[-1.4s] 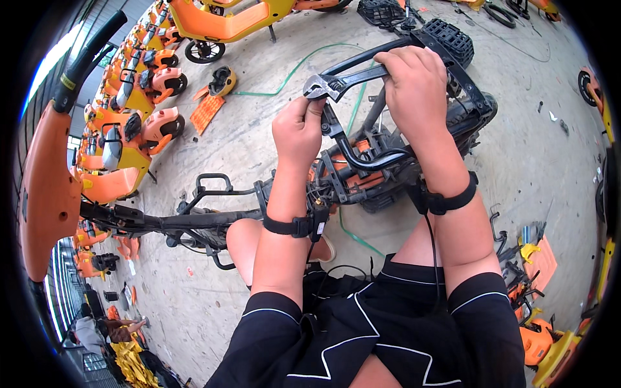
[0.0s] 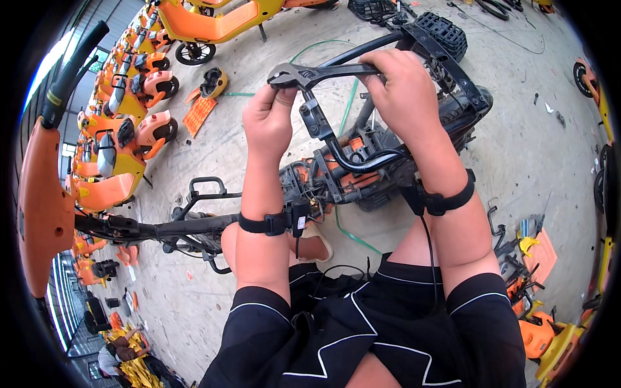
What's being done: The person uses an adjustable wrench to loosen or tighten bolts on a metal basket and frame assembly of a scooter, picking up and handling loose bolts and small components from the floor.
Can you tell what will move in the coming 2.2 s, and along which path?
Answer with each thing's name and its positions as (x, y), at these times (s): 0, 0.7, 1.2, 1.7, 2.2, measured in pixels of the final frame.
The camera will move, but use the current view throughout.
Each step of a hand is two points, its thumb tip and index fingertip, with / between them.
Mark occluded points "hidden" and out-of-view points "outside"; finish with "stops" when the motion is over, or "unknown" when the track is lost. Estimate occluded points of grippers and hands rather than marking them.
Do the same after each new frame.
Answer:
adjustable wrench: (332, 71) (399, 34) (399, 46) (398, 41) (399, 38)
small metal bolt: hidden (262, 115) (277, 144) (288, 182) (278, 187)
left hand: (294, 86)/(297, 82) (268, 117)/(287, 117) (273, 140)/(288, 138) (273, 176)/(292, 177) (256, 178)/(279, 188)
right hand: (366, 75)/(366, 65) (385, 48)/(387, 57) (382, 55)/(383, 59) stops

